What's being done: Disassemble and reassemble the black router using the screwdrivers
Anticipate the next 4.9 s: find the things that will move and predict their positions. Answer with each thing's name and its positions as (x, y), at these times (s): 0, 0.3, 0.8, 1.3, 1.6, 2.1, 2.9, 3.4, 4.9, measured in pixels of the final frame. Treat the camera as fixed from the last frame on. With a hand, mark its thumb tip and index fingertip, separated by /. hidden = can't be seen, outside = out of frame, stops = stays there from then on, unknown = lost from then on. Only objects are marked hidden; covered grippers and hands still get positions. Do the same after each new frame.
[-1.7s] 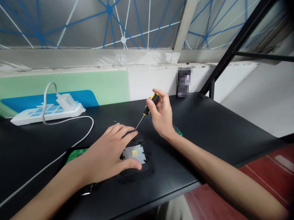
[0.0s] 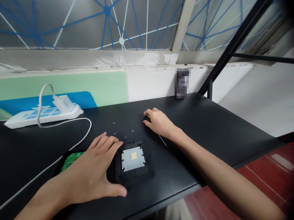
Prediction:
silver metal plate with yellow pad: (133, 158) (133, 158) (133, 158) (133, 158) (133, 158) (133, 158) (133, 158) (132, 158) (129, 145)
left hand: (125, 191)/(124, 145) (125, 191)/(126, 145) (125, 190)/(125, 146) (124, 191)/(125, 147) (124, 191)/(124, 147) (123, 191)/(124, 147) (122, 190)/(124, 147) (123, 190)/(124, 145) (123, 152)/(121, 139)
right hand: (145, 121)/(145, 115) (145, 116)/(146, 110) (135, 147)/(134, 138) (143, 194)/(135, 151) (145, 190)/(136, 149) (146, 191)/(134, 149) (140, 186)/(135, 149) (138, 171)/(133, 149) (133, 158)/(128, 133)

